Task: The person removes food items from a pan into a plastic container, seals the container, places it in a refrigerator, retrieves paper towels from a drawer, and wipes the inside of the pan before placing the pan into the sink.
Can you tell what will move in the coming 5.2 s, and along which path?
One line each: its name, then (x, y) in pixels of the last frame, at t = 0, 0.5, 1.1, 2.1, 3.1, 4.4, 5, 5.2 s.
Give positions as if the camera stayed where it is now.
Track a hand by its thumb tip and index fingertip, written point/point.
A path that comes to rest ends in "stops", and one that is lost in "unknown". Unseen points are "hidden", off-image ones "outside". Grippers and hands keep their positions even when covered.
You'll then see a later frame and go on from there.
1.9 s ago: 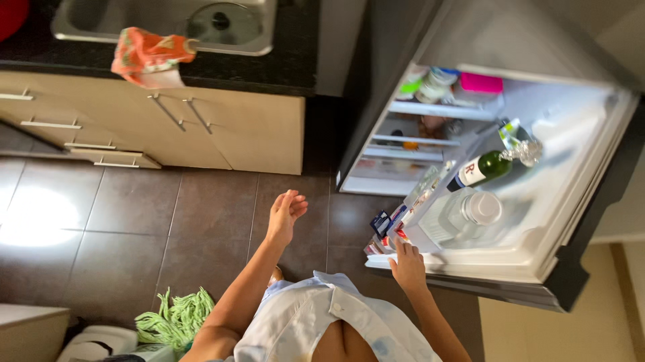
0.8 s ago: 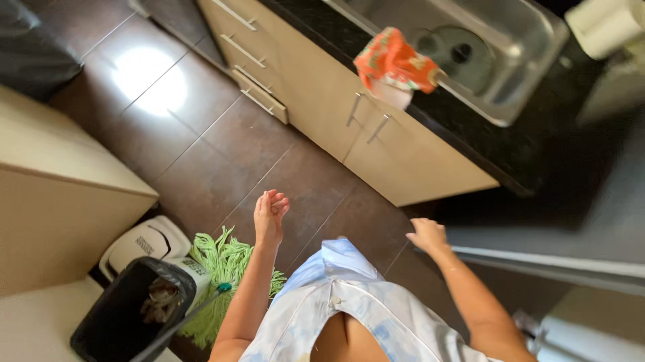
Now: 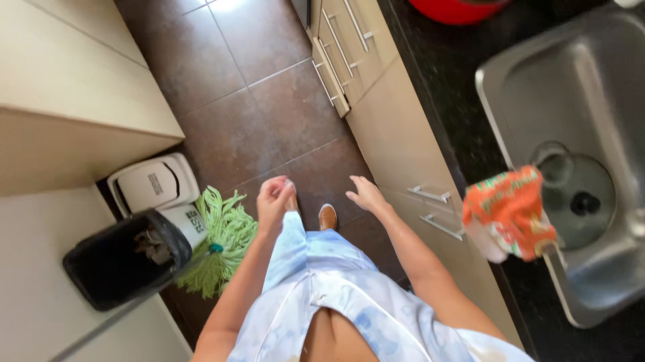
wooden drawer: (331, 78) (331, 78) (325, 57) (303, 17) stops
paper towel roll: hidden hidden hidden (335, 85) (306, 75) (261, 66) (245, 72) (242, 73)
left hand: (292, 184)/(285, 190) (234, 133)/(232, 139) (235, 97)/(233, 100) (254, 93)/(249, 96) (279, 73)/(271, 71) (234, 60)/(258, 47) (169, 72)/(209, 59) (168, 69)/(211, 57)
right hand: (347, 193)/(351, 176) (317, 114)/(325, 106) (323, 97)/(330, 92) (321, 82)/(337, 101) (299, 82)/(311, 93) outside outside outside

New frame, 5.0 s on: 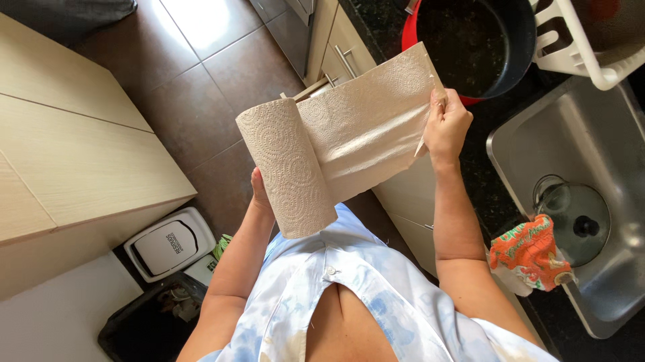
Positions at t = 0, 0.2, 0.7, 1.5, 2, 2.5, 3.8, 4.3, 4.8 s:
paper towel roll: (286, 168) (283, 170) (254, 169) (328, 157) (342, 131) (340, 134) hidden hidden hidden
paper towel sheet: (368, 123) (366, 121) (418, 104) (340, 206) (328, 162) (314, 175) (342, 114) (445, 117) (522, 77)
left hand: (223, 185)/(251, 161) (223, 184)/(253, 159) (239, 176)/(273, 154) (330, 147)/(318, 153) (304, 143)/(299, 154) (277, 170)/(279, 175) (333, 129)/(328, 122) (424, 119)/(446, 133) (413, 34)/outside
right hand: (438, 91)/(431, 97) (436, 88)/(429, 95) (457, 85)/(449, 89) (336, 167)/(334, 167) (340, 133)/(338, 144) (307, 172)/(315, 168) (336, 159)/(339, 137) (440, 143)/(447, 133) (528, 65)/(540, 60)

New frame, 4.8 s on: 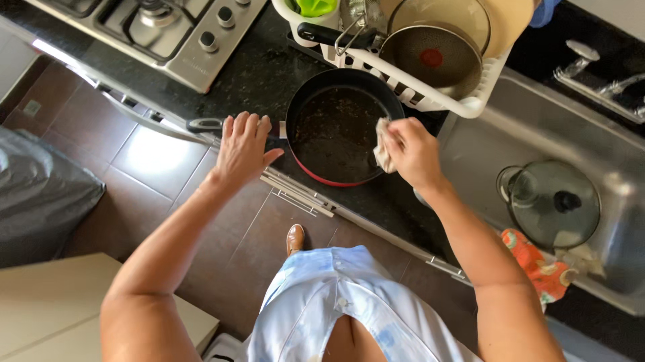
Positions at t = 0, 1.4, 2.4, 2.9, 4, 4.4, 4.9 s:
paper towel sheet: (384, 146) (330, 93) (331, 130) (342, 101) (346, 113) (342, 181) (360, 166)
red frying pan: (343, 128) (350, 136) (346, 131) (342, 132) (343, 151) stops
left hand: (285, 154)/(268, 121) (276, 143)/(261, 135) (272, 136)/(259, 137) (271, 154)/(260, 156) (266, 188)/(251, 182) (265, 191)/(247, 185) (266, 194)/(249, 184)
right hand: (383, 135)/(388, 129) (330, 100)/(319, 97) (340, 136)/(329, 139) (349, 107)/(336, 99) (349, 121)/(339, 116) (349, 185)/(335, 188) (367, 168)/(357, 177)

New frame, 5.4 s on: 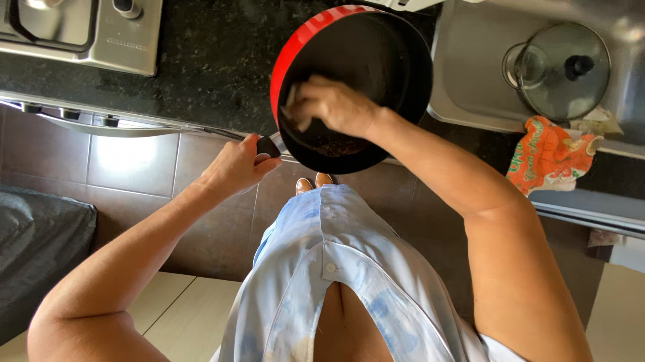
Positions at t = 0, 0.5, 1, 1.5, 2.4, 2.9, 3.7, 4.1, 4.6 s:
paper towel sheet: (295, 107) (315, 87) (339, 84) (324, 81) outside outside outside stops
red frying pan: (352, 90) (359, 91) (340, 84) (308, 92) (299, 320) (367, 361) outside outside outside
left hand: (278, 163)/(258, 153) (281, 160)/(261, 150) (273, 148)/(261, 154) (285, 184)/(274, 185) (371, 313)/(370, 316) (417, 347)/(421, 344) outside (432, 359)/(439, 359) (429, 361)/(437, 361)
right hand: (302, 111)/(304, 122) (319, 98)/(323, 109) (344, 85)/(336, 89) (319, 93)/(303, 97) (303, 330)/(306, 345) outside (332, 350)/(333, 353) (325, 345)/(324, 335) (313, 343)/(314, 337)

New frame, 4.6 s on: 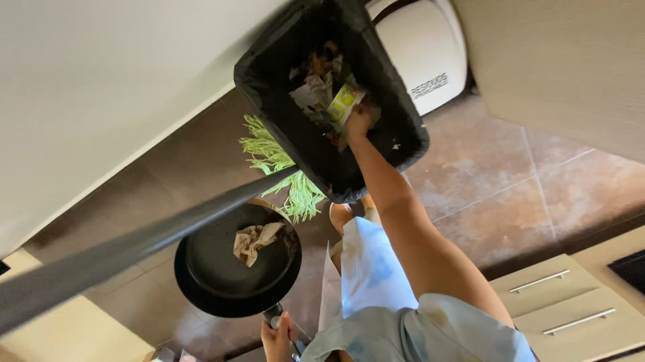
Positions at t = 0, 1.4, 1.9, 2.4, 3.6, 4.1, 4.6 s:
paper towel sheet: (255, 241) (255, 241) (255, 241) (255, 241) outside outside outside
red frying pan: (238, 259) (236, 309) outside outside outside outside outside
small plastic tub: (345, 103) (423, 269) outside outside hidden outside outside
left hand: (285, 309)/(281, 322) outside unknown
right hand: (357, 102)/(356, 103) (395, 255)/(394, 247) outside outside outside outside outside

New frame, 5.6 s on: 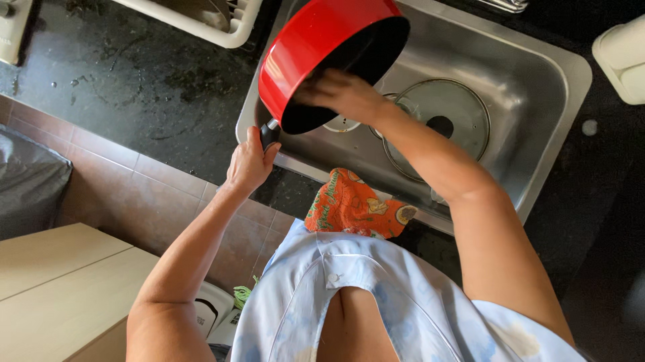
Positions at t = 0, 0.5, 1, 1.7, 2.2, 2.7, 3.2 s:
paper towel sheet: (305, 93) hidden hidden hidden (336, 98) (338, 67) (340, 96)
red frying pan: (333, 62) (348, 69) (342, 75) (341, 64) (341, 61) (331, 57) (325, 59)
right hand: (324, 98)/(299, 97) (310, 109)/(299, 103) (327, 106)/(316, 99) (334, 88)/(323, 80) (343, 105)/(336, 108) (337, 77)/(329, 74) (350, 96)/(335, 100)

